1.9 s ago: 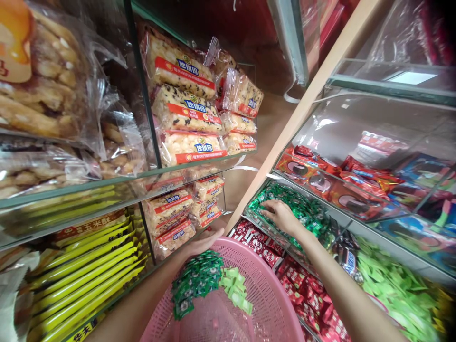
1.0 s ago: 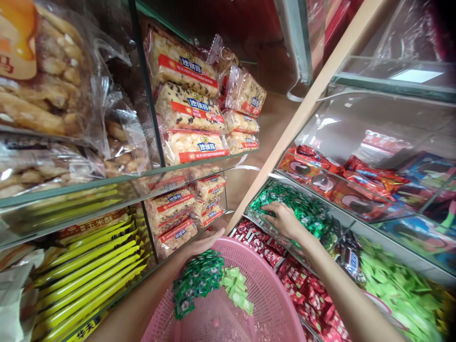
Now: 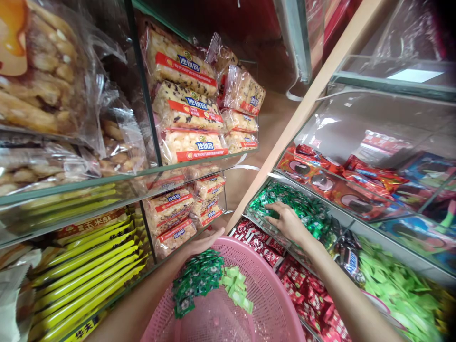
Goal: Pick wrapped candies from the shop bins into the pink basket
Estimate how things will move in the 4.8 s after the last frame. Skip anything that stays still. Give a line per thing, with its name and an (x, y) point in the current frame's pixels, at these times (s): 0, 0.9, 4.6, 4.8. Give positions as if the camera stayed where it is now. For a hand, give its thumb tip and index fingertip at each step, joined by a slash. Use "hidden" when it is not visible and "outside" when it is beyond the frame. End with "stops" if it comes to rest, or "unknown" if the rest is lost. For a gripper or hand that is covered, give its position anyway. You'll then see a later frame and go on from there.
pink plastic basket: (223, 306) (224, 304) (221, 333) (220, 340)
right hand: (266, 215)/(263, 208) (270, 215)/(263, 213) (215, 303)/(210, 308) (212, 307)/(207, 311)

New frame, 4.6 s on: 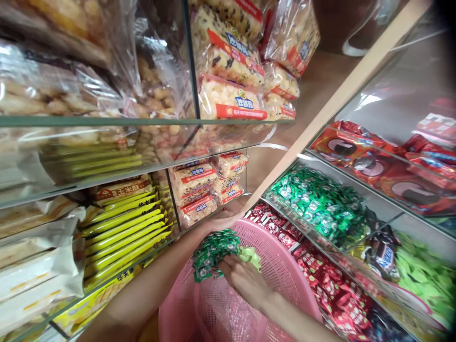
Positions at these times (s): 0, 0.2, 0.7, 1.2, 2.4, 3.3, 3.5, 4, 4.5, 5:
pink plastic basket: (235, 296) (234, 302) (235, 308) (235, 305) (235, 304) (236, 304) (236, 304) (236, 303) (236, 309) (237, 310)
right hand: (229, 272)/(225, 275) (226, 275)/(222, 277) (224, 284)/(221, 285) (218, 284)/(220, 275) (241, 287)/(241, 284) (234, 276)/(233, 268) (234, 270)/(233, 267) (231, 275)/(231, 270) (212, 280)/(208, 279) (214, 280)/(209, 283)

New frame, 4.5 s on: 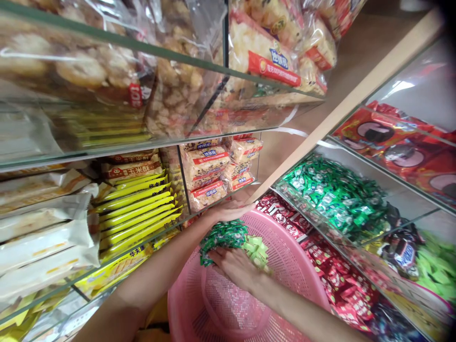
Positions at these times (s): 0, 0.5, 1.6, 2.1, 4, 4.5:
pink plastic basket: (241, 290) (242, 291) (242, 291) (241, 291) hidden (247, 282)

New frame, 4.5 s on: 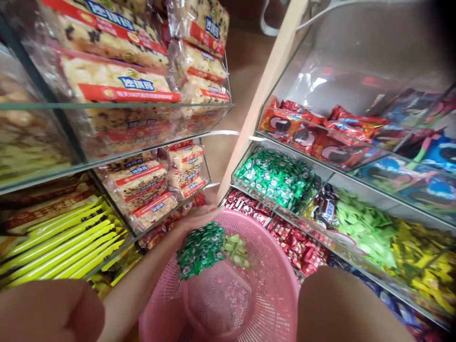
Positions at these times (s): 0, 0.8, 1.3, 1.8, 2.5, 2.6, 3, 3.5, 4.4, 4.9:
pink plastic basket: (221, 285) (222, 270) (222, 265) (222, 261) (222, 260) stops

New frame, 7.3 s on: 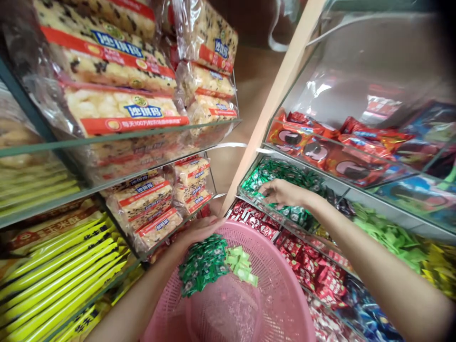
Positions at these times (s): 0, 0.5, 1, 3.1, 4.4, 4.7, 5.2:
pink plastic basket: (227, 296) (225, 299) (224, 300) (248, 339) outside outside outside
left hand: (223, 221)/(219, 229) (222, 222)/(219, 231) (222, 223)/(220, 229) (262, 254)/(251, 259) outside outside outside
right hand: (260, 205)/(259, 198) (260, 202)/(259, 197) (223, 268)/(222, 274) (255, 301)/(257, 304) outside outside outside

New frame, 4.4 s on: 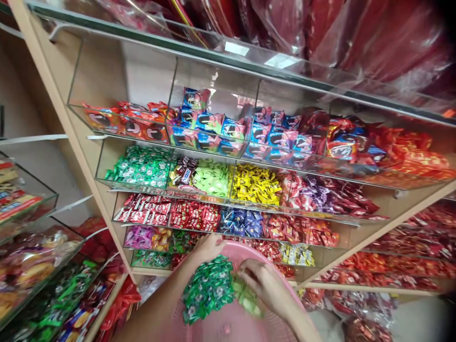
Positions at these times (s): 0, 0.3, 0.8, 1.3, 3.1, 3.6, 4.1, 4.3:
pink plastic basket: (232, 306) (251, 298) (250, 285) (222, 275) (207, 262) stops
left hand: (226, 240)/(221, 247) (234, 233)/(230, 237) (231, 236)/(225, 242) (204, 234)/(201, 242) (178, 233)/(176, 241) unknown
right hand: (241, 271)/(241, 278) (270, 240)/(268, 245) (258, 255)/(260, 260) (227, 244)/(229, 251) (211, 181)/(205, 183) (213, 192)/(201, 188) (214, 194)/(205, 190) (215, 194)/(210, 191)

